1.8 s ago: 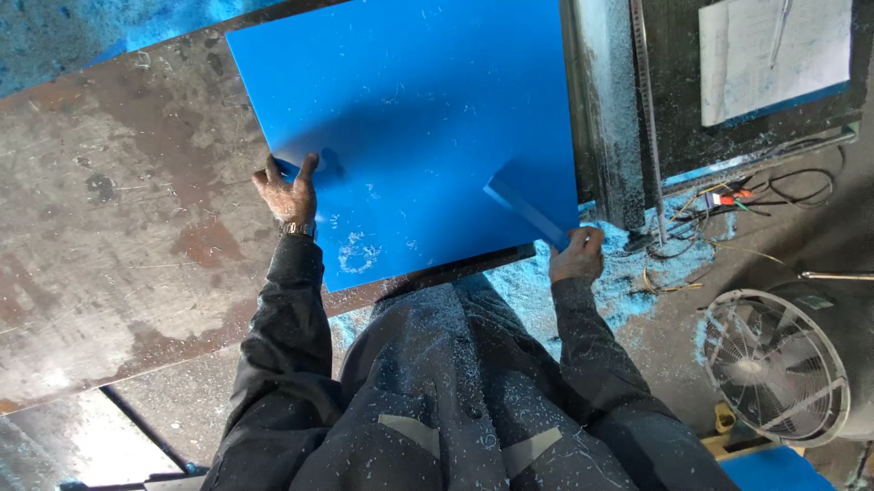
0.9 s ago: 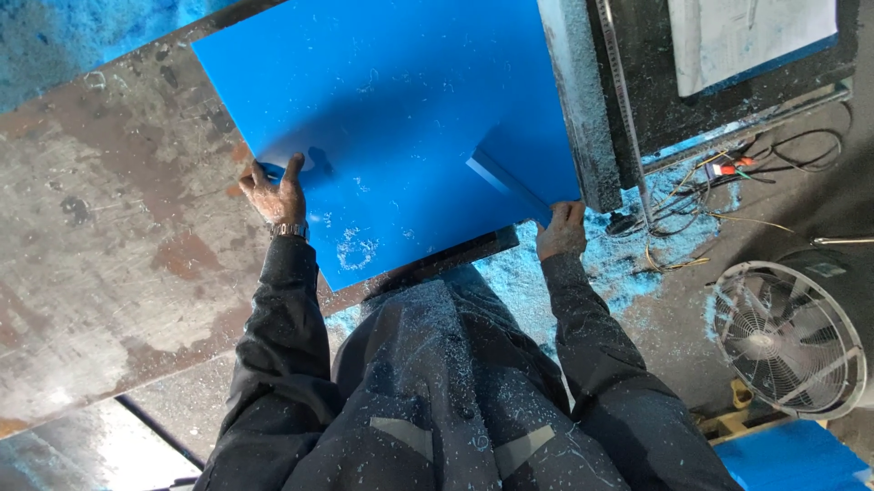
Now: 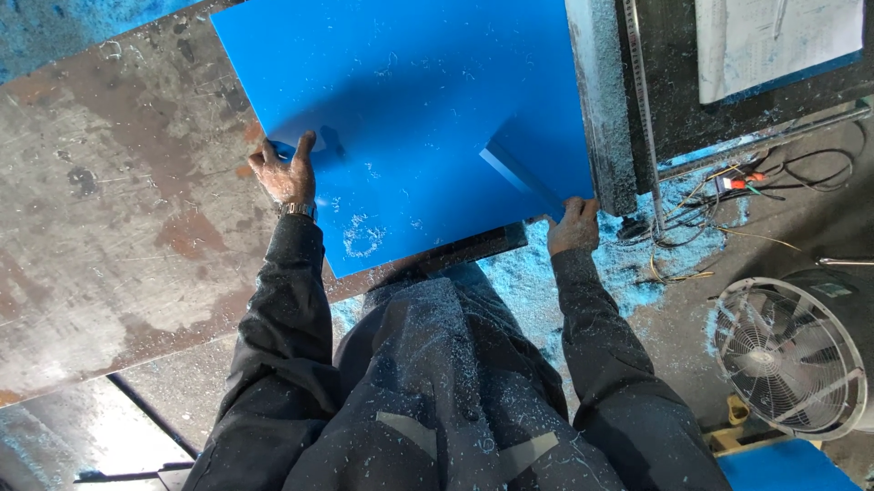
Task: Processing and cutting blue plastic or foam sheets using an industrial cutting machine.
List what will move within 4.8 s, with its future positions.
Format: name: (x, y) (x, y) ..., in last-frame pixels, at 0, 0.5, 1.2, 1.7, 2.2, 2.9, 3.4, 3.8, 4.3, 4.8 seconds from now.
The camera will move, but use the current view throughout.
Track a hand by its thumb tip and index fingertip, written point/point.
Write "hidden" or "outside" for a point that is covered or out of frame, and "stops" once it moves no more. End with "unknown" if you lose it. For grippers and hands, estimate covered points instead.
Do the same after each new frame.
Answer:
large blue plastic sheet: (417, 109) (417, 105) (416, 120) (418, 132) (412, 114) (405, 110) (405, 108) (408, 107) (403, 107) (397, 108)
long blue push stick: (523, 183) (535, 188) (581, 262) (577, 262) (574, 262) (570, 260) (571, 257) (569, 250) (563, 240) (559, 234)
rusty metal sliding table: (134, 205) (134, 205) (134, 205) (134, 205) (153, 222) (150, 222) (153, 215) (156, 215) (151, 206) (149, 212)
small dark blue block: (281, 149) (292, 168) hidden hidden hidden hidden hidden hidden hidden hidden
left hand: (313, 137)/(267, 142) (326, 162)/(275, 143) (394, 262)/(369, 198) (398, 265)/(370, 204) (399, 271)/(370, 205) (395, 270)/(371, 203) (394, 269)/(370, 199) (391, 265)/(368, 195) (382, 253)/(358, 183) (383, 252)/(355, 182)
right hand: (548, 216)/(570, 200) (540, 220)/(566, 199) (589, 309)/(579, 319) (583, 306)/(576, 323) (578, 306)/(572, 323) (572, 302)/(567, 321) (573, 297)/(569, 320) (570, 290)/(567, 315) (566, 279)/(563, 302) (560, 277)/(558, 300)

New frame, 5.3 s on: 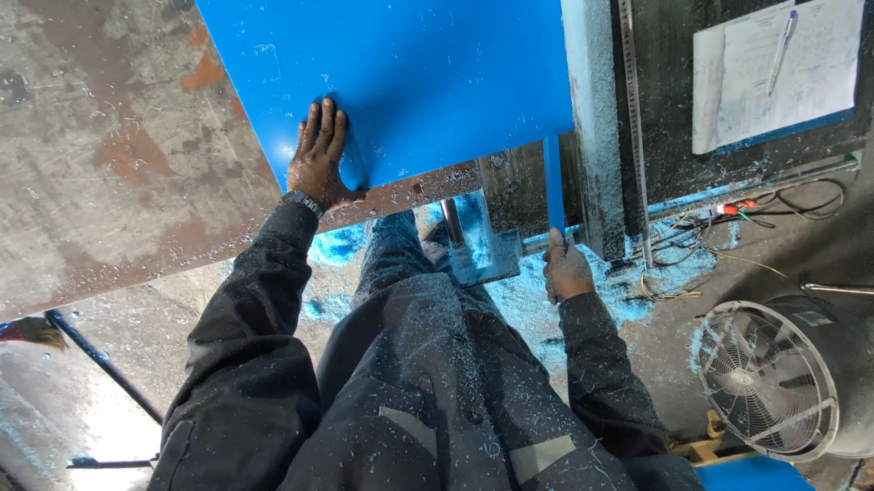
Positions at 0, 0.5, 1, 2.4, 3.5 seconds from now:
large blue plastic sheet: (393, 34) (394, 28) (392, 18) outside outside
long blue push stick: (554, 190) (555, 167) (554, 148) (541, 92) (537, 19)
rusty metal sliding table: (102, 128) (104, 105) (100, 87) (94, 64) (101, 25)
left hand: (364, 198)/(341, 111) (358, 179)/(332, 86) (353, 158)/(322, 61) (327, 110)/(292, 0) (318, 58)/outside
right hand: (552, 233)/(547, 261) (555, 212)/(551, 244) (552, 195)/(546, 228) (541, 143)/(538, 180) (538, 71)/(536, 118)

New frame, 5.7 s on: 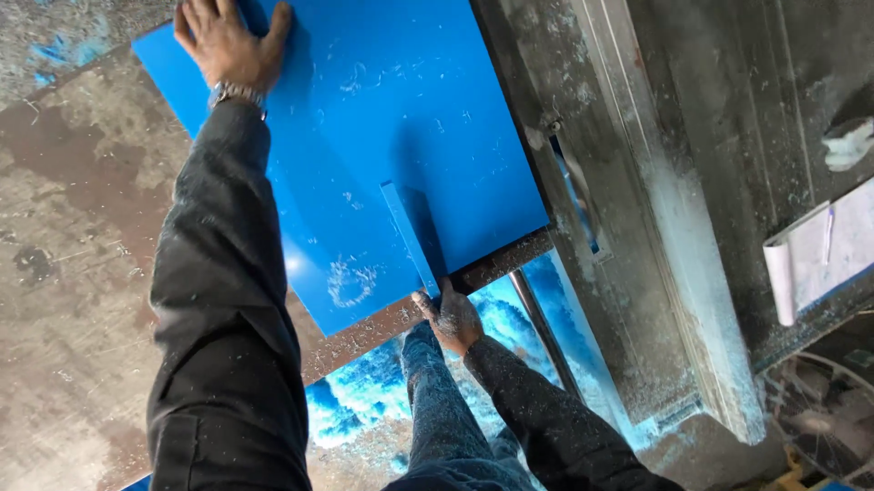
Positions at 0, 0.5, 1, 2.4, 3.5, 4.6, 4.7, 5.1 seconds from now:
large blue plastic sheet: (362, 136) (352, 178) (403, 261) (489, 326) (527, 310) (546, 351) (542, 347) (535, 335)
long blue push stick: (412, 240) (411, 269) (454, 338) (558, 375) (614, 334) (670, 418) stops
rusty metal sliding table: (89, 293) (92, 353) (168, 462) (288, 481) (288, 481) (288, 481) (288, 481) outside
small dark blue block: hidden hidden (292, 181) (406, 389) (442, 369) hidden hidden hidden
left hand: (280, 15)/outside (243, 64)/(230, 65) (315, 175)/(272, 143) (434, 374)/(383, 373) (474, 359)/(420, 353) (526, 459)/(498, 417) (511, 434)/(497, 410) (520, 456)/(498, 414)
right hand: (418, 303)/(444, 280) (421, 333)/(435, 308) (481, 387)/(474, 361) (567, 421)/(573, 395) (607, 381)/(615, 357) (693, 462)/(678, 471) stops

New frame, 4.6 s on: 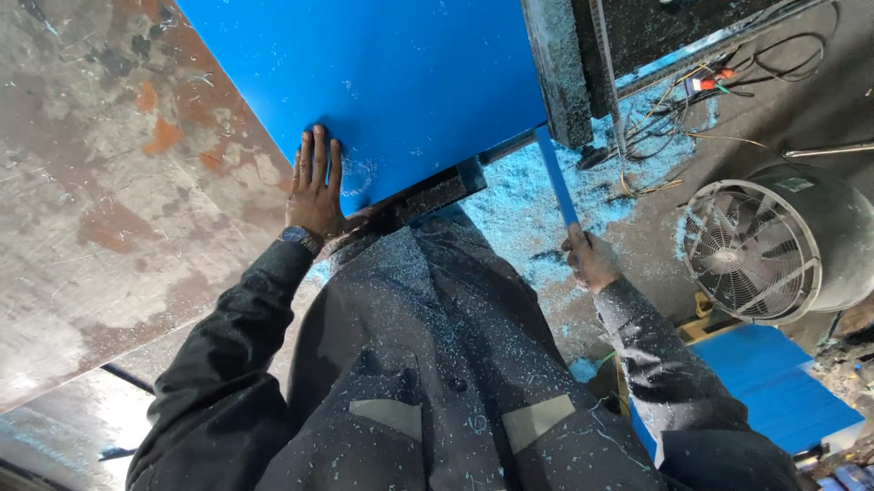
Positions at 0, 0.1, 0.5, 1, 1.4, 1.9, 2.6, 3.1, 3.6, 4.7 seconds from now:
large blue plastic sheet: (382, 55) (382, 57) (382, 50) (374, 48) (374, 46) (373, 50) (364, 37) (361, 28) (359, 27) (343, 3)
long blue push stick: (557, 181) (555, 184) (559, 187) (554, 190) (550, 187) (543, 174) (538, 162) (534, 153) (528, 136) (507, 70)
rusty metal sliding table: (96, 198) (96, 198) (89, 218) (86, 227) (84, 219) (82, 207) (68, 205) (61, 198) (62, 185) (35, 146)
left hand: (373, 208)/(330, 143) (366, 191)/(332, 139) (377, 219)/(340, 152) (376, 219)/(341, 154) (336, 185)/(338, 148) (367, 201)/(327, 136) (364, 194)/(318, 125) (364, 191)/(312, 117) (350, 179)/(301, 99) (317, 123)/(257, 29)
right hand: (575, 227)/(565, 250) (572, 229)/(566, 252) (573, 232)/(567, 255) (567, 232)/(565, 254) (562, 229)/(560, 253) (555, 215)/(552, 242) (548, 205)/(550, 230) (543, 198)/(543, 226) (538, 180)/(541, 212) (518, 125)/(523, 159)

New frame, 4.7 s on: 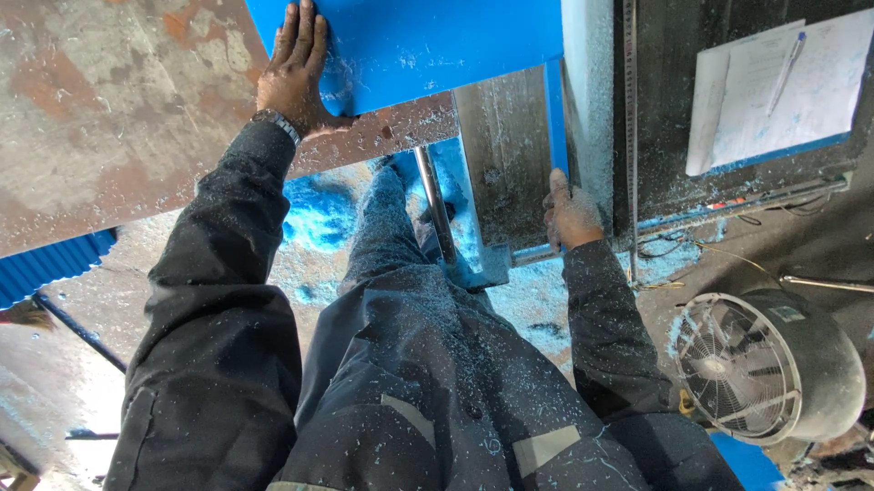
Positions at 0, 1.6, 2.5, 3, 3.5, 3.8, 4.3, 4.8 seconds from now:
large blue plastic sheet: (410, 14) outside outside outside (373, 20) (383, 22) stops
long blue push stick: (556, 120) (550, 24) (448, 33) (404, 176) (387, 106) (427, 104) (480, 187) (501, 233)
rusty metal sliding table: (55, 75) (61, 2) outside outside outside outside outside (119, 122)
small dark blue block: hidden hidden hidden hidden hidden (178, 130) (266, 123) (307, 227)
left hand: (354, 122)/(320, 18) (324, 43)/outside outside unknown
right hand: (555, 175)/(550, 208) (552, 80)/(545, 127) (446, 112)/(450, 122) (380, 214)/(387, 212) (362, 154)/(369, 146) (398, 155)/(400, 156) (470, 235)/(479, 234) (511, 281)/(517, 270)

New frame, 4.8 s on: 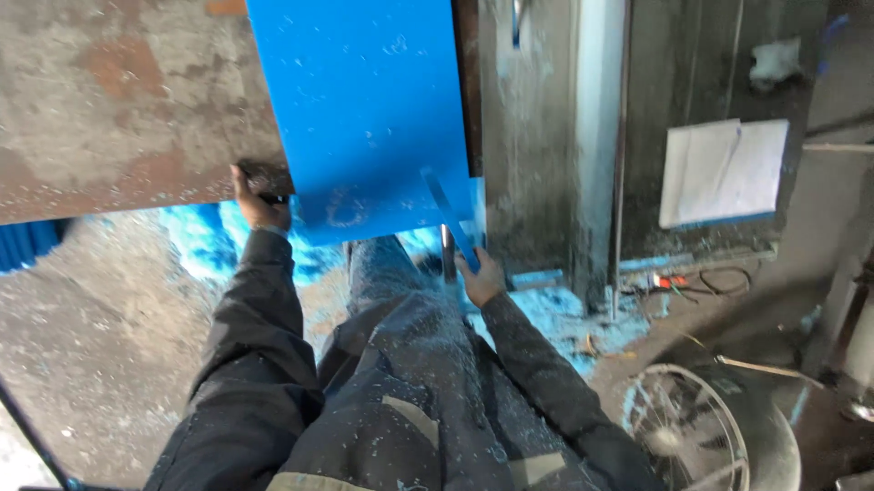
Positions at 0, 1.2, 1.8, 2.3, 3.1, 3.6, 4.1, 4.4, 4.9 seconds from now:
large blue plastic sheet: (362, 82) (451, 162) (479, 153) (476, 146) stops
long blue push stick: (451, 220) (492, 243) (496, 239) (493, 232) (548, 282) (552, 289) stops
rusty metal sliding table: (93, 41) (160, 143) (160, 143) (160, 143) (160, 143) (160, 143) (151, 168) (154, 169) (156, 177)
small dark blue block: (262, 187) (377, 185) (405, 169) (403, 162) (395, 208) hidden hidden hidden hidden
left hand: (236, 173)/(258, 158) (403, 191)/(362, 175) (427, 177)/(396, 154) (426, 171)/(393, 143) (422, 231)/(393, 179) (426, 263)/(417, 194) (428, 274)/(419, 201) stops
right hand: (456, 263)/(463, 259) (508, 280)/(517, 272) (499, 277)/(516, 273) (494, 272)/(514, 262) (555, 322)/(543, 337) (559, 328)/(553, 342) (557, 335)/(555, 346) (557, 336)/(554, 348) (551, 334)/(548, 347)

